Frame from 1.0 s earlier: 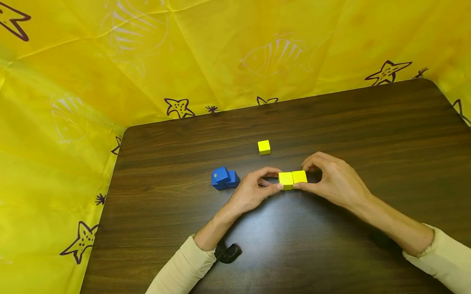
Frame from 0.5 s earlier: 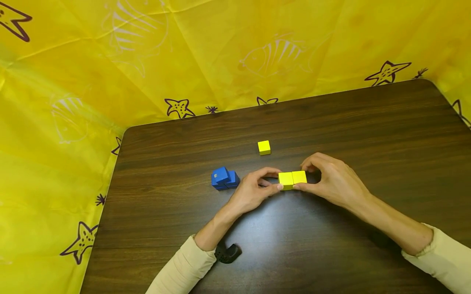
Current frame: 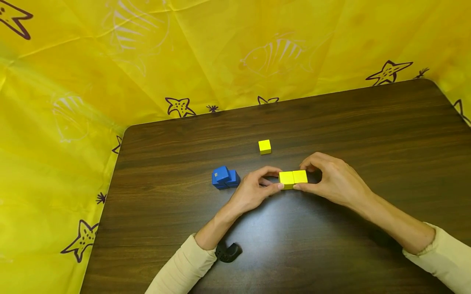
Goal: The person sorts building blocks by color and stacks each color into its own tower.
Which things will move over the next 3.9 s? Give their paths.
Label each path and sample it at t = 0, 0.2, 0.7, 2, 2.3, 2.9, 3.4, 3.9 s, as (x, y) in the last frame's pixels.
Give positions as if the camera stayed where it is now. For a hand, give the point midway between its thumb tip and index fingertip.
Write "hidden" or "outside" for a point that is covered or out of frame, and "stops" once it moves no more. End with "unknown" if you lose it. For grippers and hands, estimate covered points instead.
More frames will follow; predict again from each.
right hand: (299, 181) (298, 174) (296, 161) (285, 148) (283, 146) (276, 144) (271, 143) (266, 147)

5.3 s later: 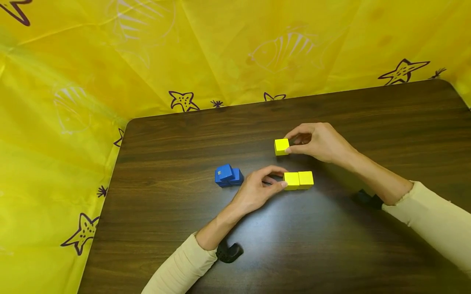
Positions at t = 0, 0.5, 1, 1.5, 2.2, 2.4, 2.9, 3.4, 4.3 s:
yellow cube block: (282, 147) (291, 156) (297, 167) (300, 175) stops
left hand: (286, 179) (285, 180) (285, 179) (286, 179) (286, 180) (286, 180) (285, 181) (285, 180) (270, 189)
right hand: (286, 146) (296, 156) (302, 169) (304, 176) (304, 179) (305, 180) (303, 181) (303, 182) (320, 168)

